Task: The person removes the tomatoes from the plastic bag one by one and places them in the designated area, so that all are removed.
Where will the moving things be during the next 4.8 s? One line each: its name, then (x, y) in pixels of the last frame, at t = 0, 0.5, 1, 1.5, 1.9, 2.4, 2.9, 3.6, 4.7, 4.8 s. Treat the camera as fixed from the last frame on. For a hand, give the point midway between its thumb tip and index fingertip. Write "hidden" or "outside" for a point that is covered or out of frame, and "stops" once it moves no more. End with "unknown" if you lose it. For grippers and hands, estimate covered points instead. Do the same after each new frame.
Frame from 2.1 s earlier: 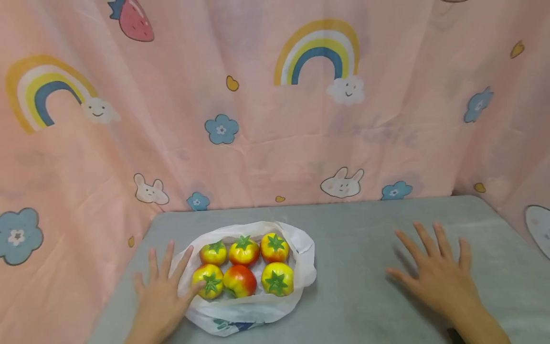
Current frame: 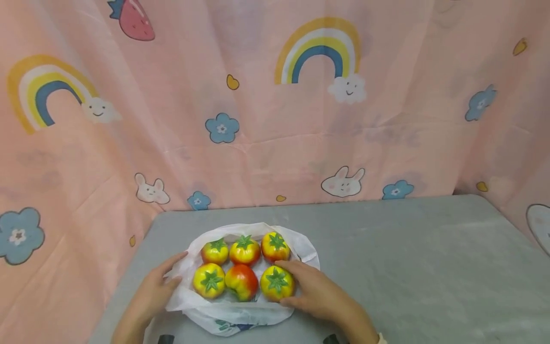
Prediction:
yellow-red tomato: (277, 283) (278, 275) (275, 272) (279, 272) (281, 270) (295, 260) (311, 249) (331, 242) (343, 243) (344, 243)
right hand: (284, 284) (284, 277) (282, 272) (285, 270) (287, 270) (302, 259) (319, 246) (338, 238) (352, 240) (352, 240)

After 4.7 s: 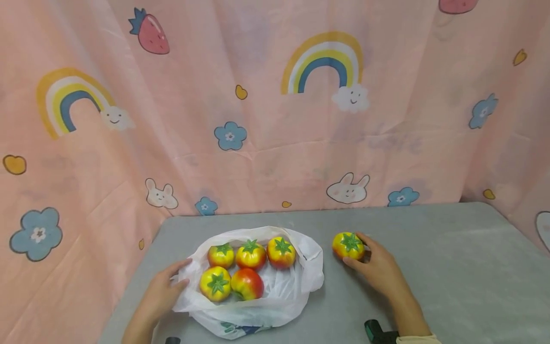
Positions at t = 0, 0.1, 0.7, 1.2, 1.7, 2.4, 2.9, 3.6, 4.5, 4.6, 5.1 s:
right hand: (357, 245) (357, 245) (357, 244) (359, 245) (359, 245) (360, 241) (316, 234) (279, 225) (286, 252) (287, 253) (287, 259)

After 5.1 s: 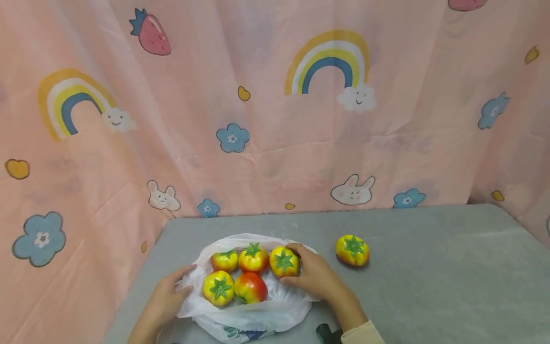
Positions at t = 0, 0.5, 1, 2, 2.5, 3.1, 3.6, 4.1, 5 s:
yellow-red tomato: (284, 263) (290, 270) (299, 274) (305, 278) (314, 278) (332, 264) (342, 260) (352, 256) (381, 239)
right hand: (291, 263) (294, 268) (303, 271) (308, 278) (318, 276) (337, 263) (347, 259) (357, 254) (387, 235)

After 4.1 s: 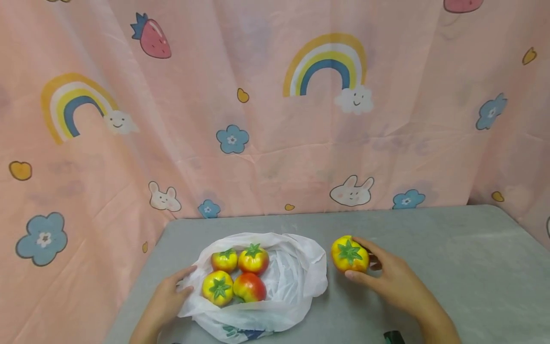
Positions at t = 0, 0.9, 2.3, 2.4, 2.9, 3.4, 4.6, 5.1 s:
yellow-red tomato: (350, 256) (379, 239) (383, 248) stops
right hand: (355, 254) (385, 235) (389, 245) (389, 245) (389, 247) (390, 247) (303, 251) (257, 273)

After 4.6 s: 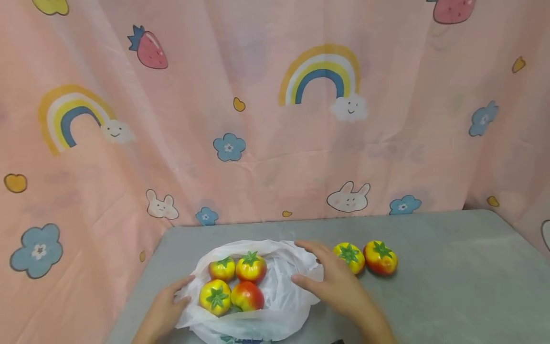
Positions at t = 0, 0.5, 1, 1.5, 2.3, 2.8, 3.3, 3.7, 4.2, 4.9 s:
yellow-red tomato: (247, 297) (247, 297) (246, 299) (253, 298) (256, 294) (251, 298) (265, 289) (273, 283) (274, 283) (281, 282)
right hand: (299, 258) (254, 281) (247, 298) (258, 295) (264, 283) (251, 297) (268, 286) (278, 279) (279, 280) (287, 281)

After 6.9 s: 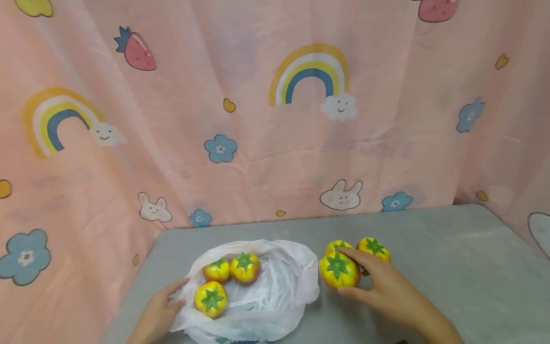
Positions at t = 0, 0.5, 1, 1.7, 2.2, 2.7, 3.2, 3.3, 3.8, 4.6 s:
yellow-red tomato: (339, 270) (357, 259) (375, 249) (399, 239) (403, 244) (401, 249) stops
right hand: (344, 269) (361, 257) (381, 246) (404, 234) (409, 238) (407, 243) (410, 246) (411, 246) (412, 238) (339, 221)

